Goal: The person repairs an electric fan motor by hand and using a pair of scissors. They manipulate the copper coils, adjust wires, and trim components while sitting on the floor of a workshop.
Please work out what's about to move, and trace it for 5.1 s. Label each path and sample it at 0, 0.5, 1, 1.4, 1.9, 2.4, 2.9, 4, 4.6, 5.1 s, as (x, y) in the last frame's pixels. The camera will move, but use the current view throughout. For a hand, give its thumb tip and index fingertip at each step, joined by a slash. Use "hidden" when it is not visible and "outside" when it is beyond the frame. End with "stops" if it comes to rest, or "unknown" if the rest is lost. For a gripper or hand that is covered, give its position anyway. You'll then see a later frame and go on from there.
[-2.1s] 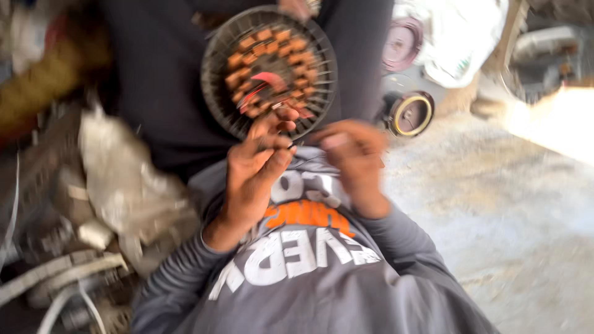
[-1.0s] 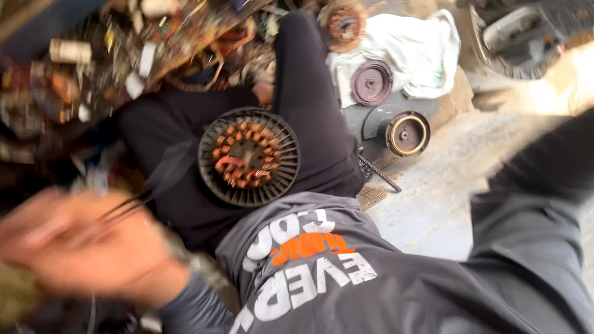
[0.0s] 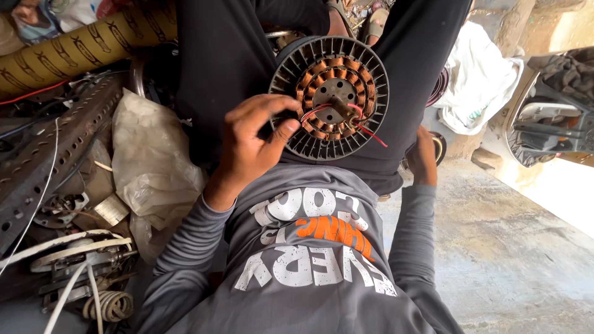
left hand: (300, 121)/(295, 102) (362, 143)/(364, 126) (361, 151)/(361, 120) (345, 157)/(337, 81) (344, 132)/(337, 78) (324, 123)/(344, 76) (322, 123)/(345, 78) (339, 135)/(337, 83) stops
right hand: (413, 126)/(405, 122) (398, 136)/(405, 125) (373, 132)/(378, 117) (358, 135)/(366, 121) (359, 138)/(376, 115) (354, 144)/(359, 129) (350, 135)/(359, 124) (355, 131)/(362, 124) (360, 131)/(365, 127) (363, 123)/(370, 122)

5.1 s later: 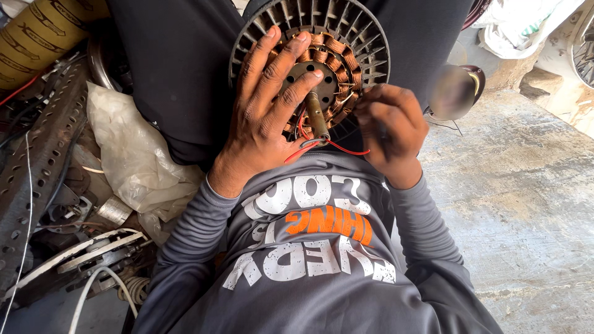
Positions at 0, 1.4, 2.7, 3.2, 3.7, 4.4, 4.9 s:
copper-wound fan stator with shaft and leads: (312, 83) (322, 114) (310, 117) (311, 119) (320, 121) (314, 130) (321, 125)
left hand: (332, 127)/(321, 72) (254, 75)/(246, 33) (301, 98)/(306, 92) (302, 120)/(304, 102) (308, 127)/(315, 112) (295, 140)/(304, 119) (317, 148)/(317, 131)
right hand: (359, 107)/(367, 108) (354, 118)/(383, 81) (352, 111)/(383, 76) (351, 115)/(382, 83) (354, 122)/(388, 92) (344, 122)/(386, 104) (335, 129)/(388, 108)

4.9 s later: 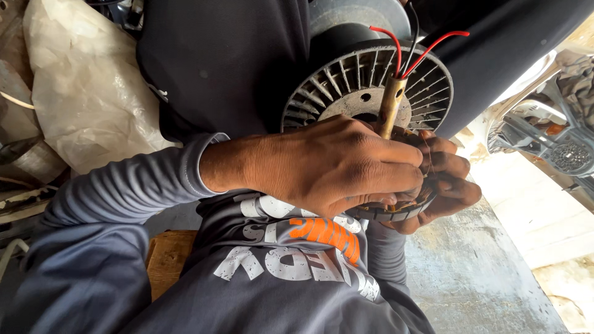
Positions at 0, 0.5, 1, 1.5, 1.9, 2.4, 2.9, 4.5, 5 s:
copper-wound fan stator with shaft and leads: (388, 178) (385, 179) (391, 176) (379, 122) (379, 120) (377, 116) (379, 114) (377, 138) (379, 138)
left hand: (391, 206)/(399, 192) (383, 150)/(379, 138) (399, 146)/(409, 140) (391, 166)/(404, 154) (384, 159)/(399, 149) (383, 164)/(397, 144) (383, 155)/(398, 141) (376, 179)/(385, 178) (380, 183)/(388, 180)
right hand: (396, 185)/(444, 183) (402, 205)/(438, 187) (416, 194)/(446, 182) (402, 167)/(413, 157) (375, 168)/(388, 166) (370, 156)/(380, 158) (373, 151)/(384, 155) unknown

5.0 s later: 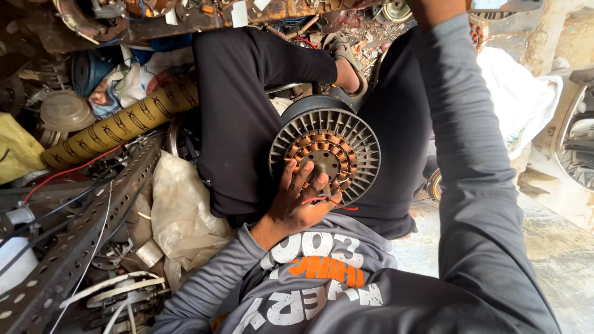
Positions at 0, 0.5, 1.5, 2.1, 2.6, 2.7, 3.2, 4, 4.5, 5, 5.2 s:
copper-wound fan stator with shaft and leads: (318, 164) (317, 160) (317, 155) (325, 154) (314, 150) stops
orange-handled scissors: hidden hidden (430, 142) (419, 149) (359, 180) (355, 181) (347, 178) (347, 176) (357, 181) (353, 180) (351, 181)
left hand: (338, 197)/(340, 191) (334, 193)/(334, 189) (336, 188)/(334, 181) (332, 198)/(323, 195) (328, 185)/(316, 182) (325, 182)/(318, 177) (316, 176)/(319, 175) (320, 181)/(326, 168) (316, 180)/(324, 168) stops

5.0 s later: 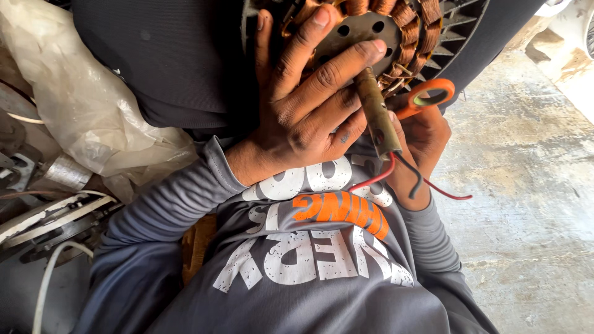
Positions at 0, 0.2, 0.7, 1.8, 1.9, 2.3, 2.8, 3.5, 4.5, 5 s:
left hand: (360, 107)/(364, 87) (364, 110)/(366, 87) (377, 100)/(367, 87) stops

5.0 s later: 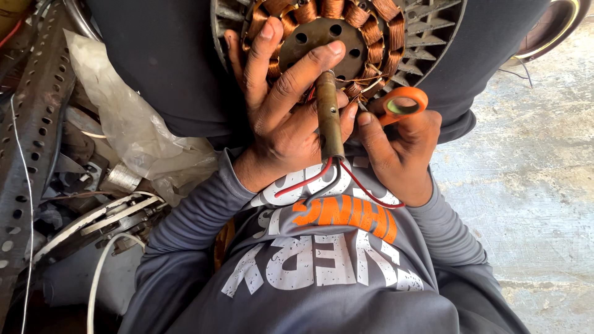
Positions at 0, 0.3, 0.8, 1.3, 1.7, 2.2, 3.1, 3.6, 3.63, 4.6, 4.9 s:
copper-wound fan stator with shaft and leads: (324, 48) (326, 49) (324, 48) (328, 44) stops
left hand: (353, 102)/(335, 94) (352, 108)/(336, 96) (355, 104)/(337, 94) (359, 100)/(337, 95) (356, 100)/(338, 90) (349, 93)/(335, 81) stops

